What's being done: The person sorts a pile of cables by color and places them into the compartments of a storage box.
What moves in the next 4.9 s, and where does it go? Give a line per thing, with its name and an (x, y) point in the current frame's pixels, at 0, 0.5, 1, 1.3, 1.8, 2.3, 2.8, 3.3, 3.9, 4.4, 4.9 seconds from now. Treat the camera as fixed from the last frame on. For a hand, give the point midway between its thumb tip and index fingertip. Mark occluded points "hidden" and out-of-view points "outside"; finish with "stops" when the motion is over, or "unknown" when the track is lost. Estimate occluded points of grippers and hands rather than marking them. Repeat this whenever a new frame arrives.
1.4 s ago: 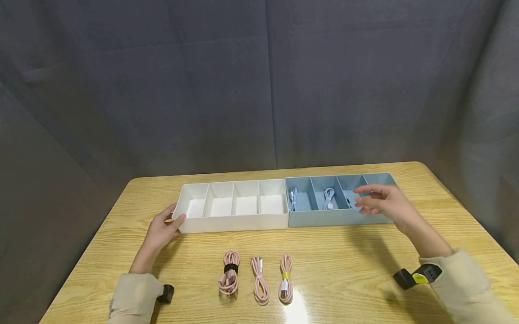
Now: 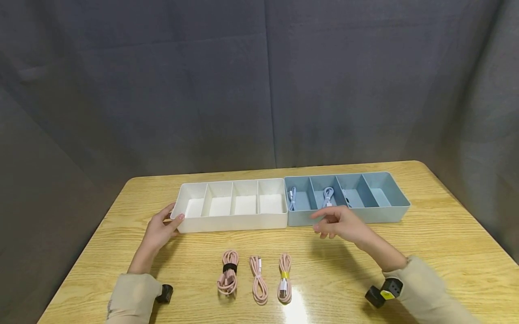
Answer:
pink cable with yellow tie: (285, 277) (285, 277) (285, 277) (285, 277) (285, 277) (285, 276) (285, 278) (287, 275) (280, 265) (278, 256) (275, 241)
right hand: (311, 220) (300, 226) (291, 239) (287, 242) (284, 250) (285, 256) (288, 257) (290, 256) (290, 251) (291, 246) (289, 236)

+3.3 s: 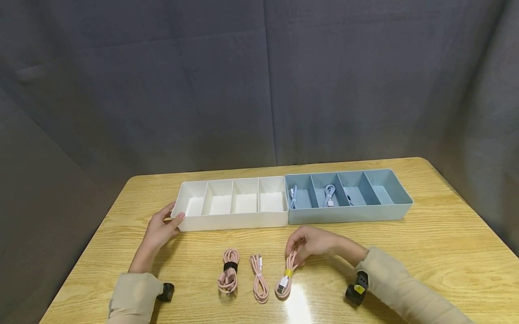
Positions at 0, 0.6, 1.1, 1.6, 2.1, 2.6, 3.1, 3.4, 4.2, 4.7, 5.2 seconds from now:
pink cable with yellow tie: (288, 274) (281, 264) (279, 255) (276, 240) (275, 225) (276, 208) (275, 195) (274, 191) (278, 199) stops
right hand: (291, 255) (291, 250) (292, 245) (289, 235) (288, 224) (287, 212) (284, 202) (282, 198) (280, 194) (281, 197) (286, 199)

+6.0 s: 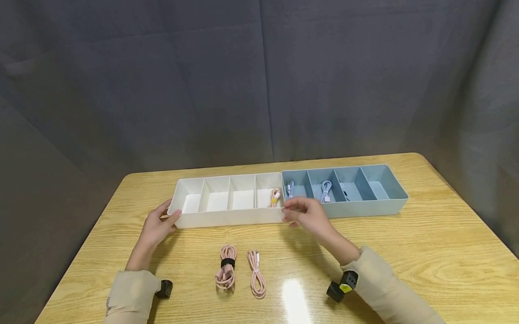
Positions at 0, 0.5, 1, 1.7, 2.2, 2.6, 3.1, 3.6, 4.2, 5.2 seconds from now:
pink cable with white tie: (256, 274) (256, 274) (256, 274) (256, 274) (256, 274) (256, 274) (257, 274) (257, 274) (257, 270) (256, 249)
right hand: (283, 207) (280, 214) (277, 220) (266, 231) (259, 240) (255, 246) (251, 250) (250, 252) (252, 249) (254, 227)

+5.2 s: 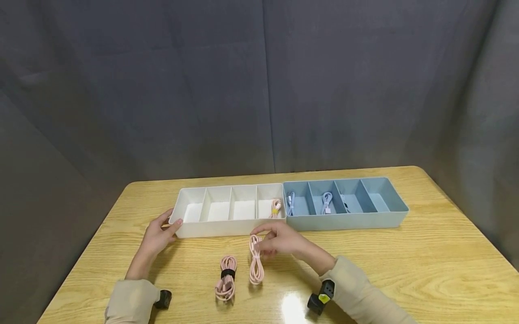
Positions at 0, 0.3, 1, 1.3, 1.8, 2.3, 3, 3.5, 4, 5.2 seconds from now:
pink cable with white tie: (256, 259) (255, 249) (251, 228) (249, 218) (248, 206) (248, 202) (245, 209) stops
right hand: (255, 237) (254, 228) (253, 209) (253, 200) (253, 190) (254, 186) (254, 190) (253, 193) (255, 197) (252, 218)

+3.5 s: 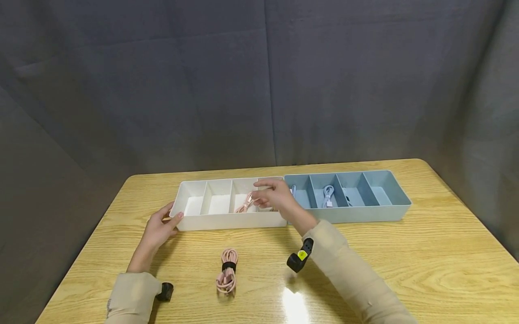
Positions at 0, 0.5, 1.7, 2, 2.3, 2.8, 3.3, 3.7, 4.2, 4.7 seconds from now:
right hand: (254, 187) (256, 191) (253, 212) (250, 218) (246, 225) (241, 238) (237, 246) (234, 250) (231, 249) (227, 257)

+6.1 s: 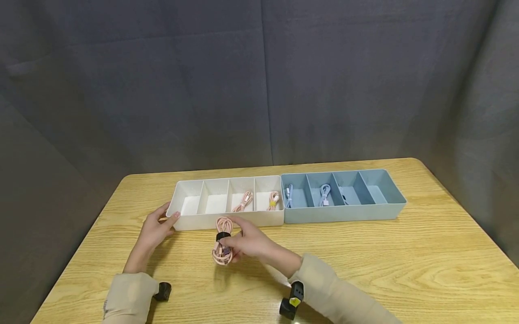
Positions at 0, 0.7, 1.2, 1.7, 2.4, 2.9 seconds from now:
pink cable with black strap: (223, 241) (222, 226) (221, 218) (219, 205) (216, 194) (214, 206)
right hand: (226, 224) (226, 212) (225, 205) (224, 194) (222, 184) (226, 187)

